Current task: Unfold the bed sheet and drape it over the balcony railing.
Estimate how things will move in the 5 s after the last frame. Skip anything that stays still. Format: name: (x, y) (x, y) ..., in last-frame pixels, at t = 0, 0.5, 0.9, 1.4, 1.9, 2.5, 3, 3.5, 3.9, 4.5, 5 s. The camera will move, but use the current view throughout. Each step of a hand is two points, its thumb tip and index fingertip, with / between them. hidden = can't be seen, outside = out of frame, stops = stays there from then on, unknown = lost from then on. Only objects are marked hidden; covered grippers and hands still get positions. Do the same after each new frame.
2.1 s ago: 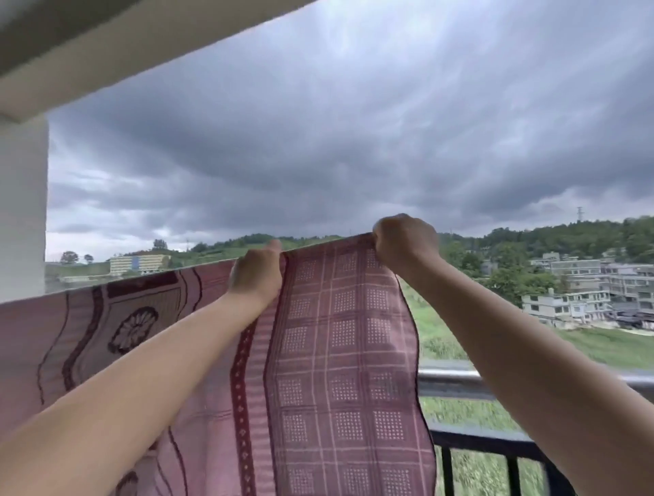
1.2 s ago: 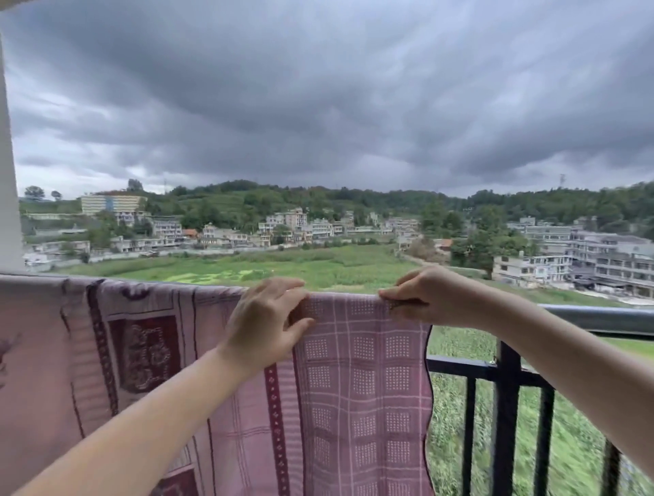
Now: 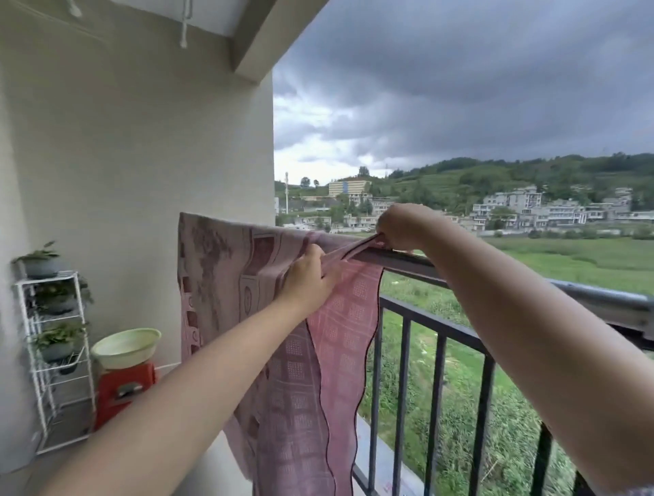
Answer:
pink patterned bed sheet: (276, 348) (417, 403) outside outside (347, 313) (347, 313) (347, 313) (347, 313) (347, 313) (199, 237) (186, 232)
left hand: (340, 258)/(325, 264) (490, 258)/(483, 262) outside/(637, 331) outside outside/(481, 472) outside/(80, 464) (73, 375)/(70, 360) (92, 288)/(89, 281) (131, 252)/(130, 250) (178, 219)/(180, 221) (183, 220)/(185, 223)
right hand: (388, 233)/(391, 235) (611, 240)/(596, 246) outside outside outside (163, 481)/(179, 442) (110, 365)/(127, 350) (119, 284)/(129, 279) (149, 245)/(155, 238) (175, 217)/(178, 213) (183, 212)/(186, 211)

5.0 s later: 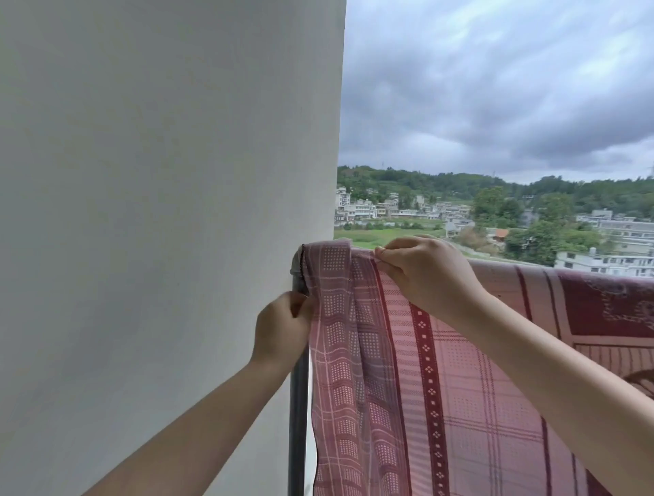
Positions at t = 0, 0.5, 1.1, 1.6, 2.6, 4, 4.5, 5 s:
pink patterned bed sheet: (460, 378) (441, 367) (457, 371) (458, 416) outside outside hidden hidden
left hand: (319, 292)/(318, 302) (240, 250)/(249, 262) (287, 247)/(284, 250) (253, 255)/(266, 269) outside unknown
right hand: (376, 255)/(369, 248) (416, 218)/(421, 230) (412, 263)/(414, 268) (428, 223)/(445, 242) unknown

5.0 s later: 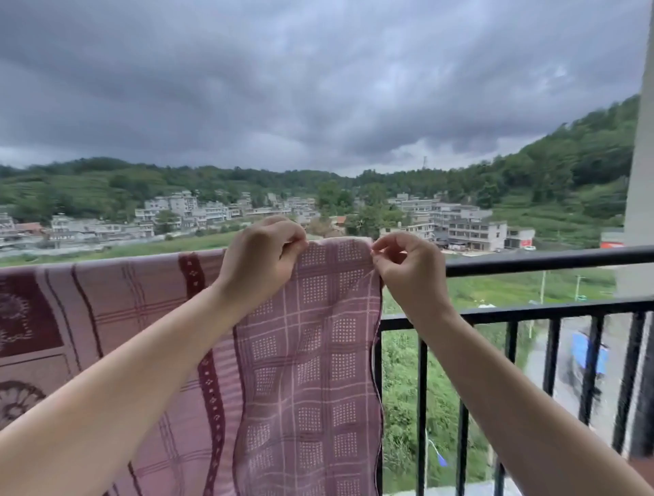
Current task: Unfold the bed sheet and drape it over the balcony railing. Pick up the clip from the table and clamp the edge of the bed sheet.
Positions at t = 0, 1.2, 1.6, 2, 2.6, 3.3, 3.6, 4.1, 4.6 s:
pink patterned bed sheet: (225, 373) hidden hidden hidden hidden (413, 474) (413, 474) (365, 371) (406, 372)
pale blue plastic clip: hidden outside outside outside outside (486, 494) (370, 411) (346, 390) hidden
pale blue plastic clip: outside outside outside outside outside (539, 437) (414, 374) (372, 351) (389, 368)
left hand: (298, 241)/(300, 242) outside outside outside outside (507, 475)/outside (389, 384)/(364, 379) (356, 369)/(350, 368) (393, 313)/(390, 290)
right hand: (372, 251)/(368, 251) outside outside outside outside (510, 435)/(504, 435) (392, 350)/(374, 337) (357, 365)/(378, 358) (384, 354)/(385, 362)

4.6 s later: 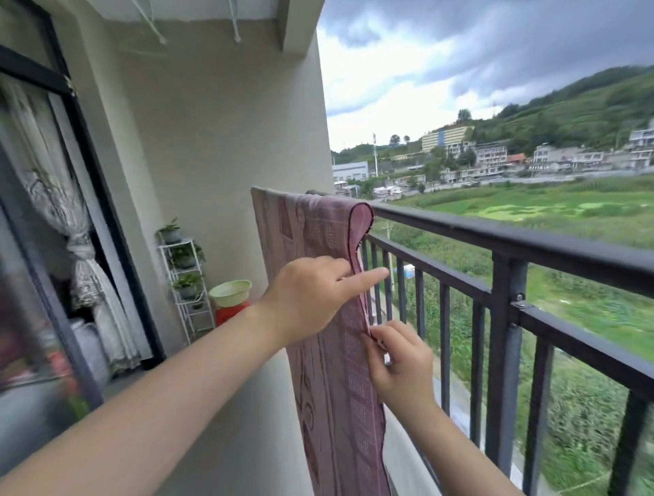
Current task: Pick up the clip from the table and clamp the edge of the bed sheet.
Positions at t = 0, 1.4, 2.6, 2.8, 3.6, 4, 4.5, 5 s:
pink patterned bed sheet: (322, 337) (320, 331) (322, 328) (323, 328) (311, 300) (311, 300) (314, 291) (318, 324)
pale blue plastic clip: hidden hidden hidden hidden (338, 439) (403, 467) (392, 446) hidden
pale blue plastic clip: (386, 356) (399, 350) (365, 320) (369, 324) stops
left hand: (336, 279)/(381, 263) (317, 297)/(329, 302) (328, 296)/(337, 305) (339, 298)/(354, 297) (338, 445)/(353, 428) (363, 452)/(365, 445) (344, 404)/(334, 423) (380, 405)/(362, 424)
right hand: (369, 330)/(367, 338) (385, 331)/(395, 346) (370, 332)/(381, 315) (373, 340)/(391, 304) (370, 476)/(371, 444) (430, 466)/(427, 444) (365, 445)/(372, 413) (383, 459)/(380, 462)

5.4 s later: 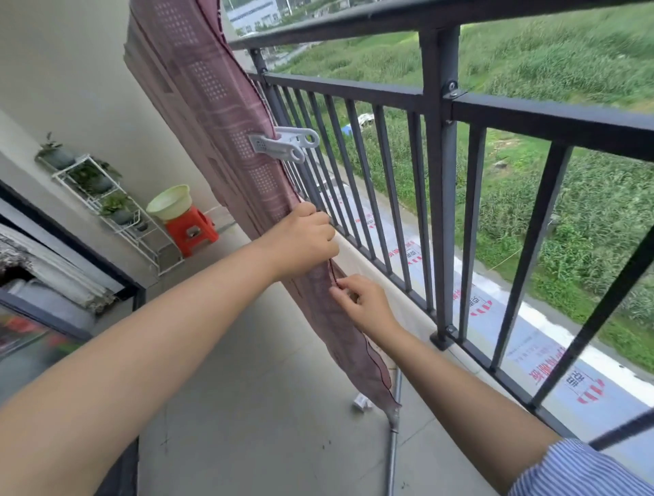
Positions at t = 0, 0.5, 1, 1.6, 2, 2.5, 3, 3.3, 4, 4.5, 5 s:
pink patterned bed sheet: (245, 179) (243, 175) (244, 178) (240, 178) (252, 174) (327, 176) stops
pale blue plastic clip: hidden hidden (392, 323) (372, 301) (355, 299) (350, 299) stops
left hand: (306, 237)/(309, 256) (323, 301)/(317, 301) (327, 275)/(323, 293) (329, 268)/(326, 286) (329, 276)/(328, 289) (470, 458)/(514, 432) unknown
right hand: (331, 289)/(333, 290) (348, 301)/(348, 305) (387, 309)/(381, 289) (381, 308)/(388, 294) (356, 307)/(368, 286) outside unknown

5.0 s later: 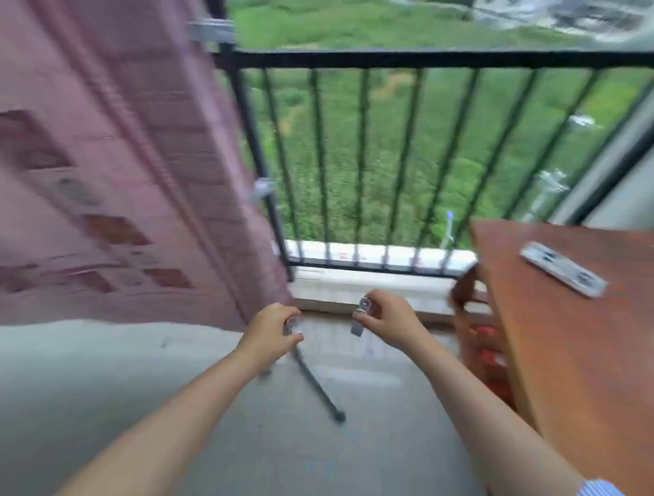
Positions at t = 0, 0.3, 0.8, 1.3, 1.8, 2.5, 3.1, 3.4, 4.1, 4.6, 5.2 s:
pink patterned bed sheet: (128, 174) (128, 174) (128, 174) (128, 174) (128, 174) outside outside outside outside outside outside
pale blue plastic clip: (291, 327) (62, 330) outside outside outside outside outside outside outside outside hidden
pale blue plastic clip: (361, 315) (138, 282) outside outside outside hidden hidden outside outside outside outside
left hand: (303, 333)/(299, 312) (64, 332)/(64, 315) outside outside outside outside outside outside outside outside outside
right hand: (355, 313)/(367, 309) (123, 293)/(132, 277) outside outside outside outside outside outside outside outside outside

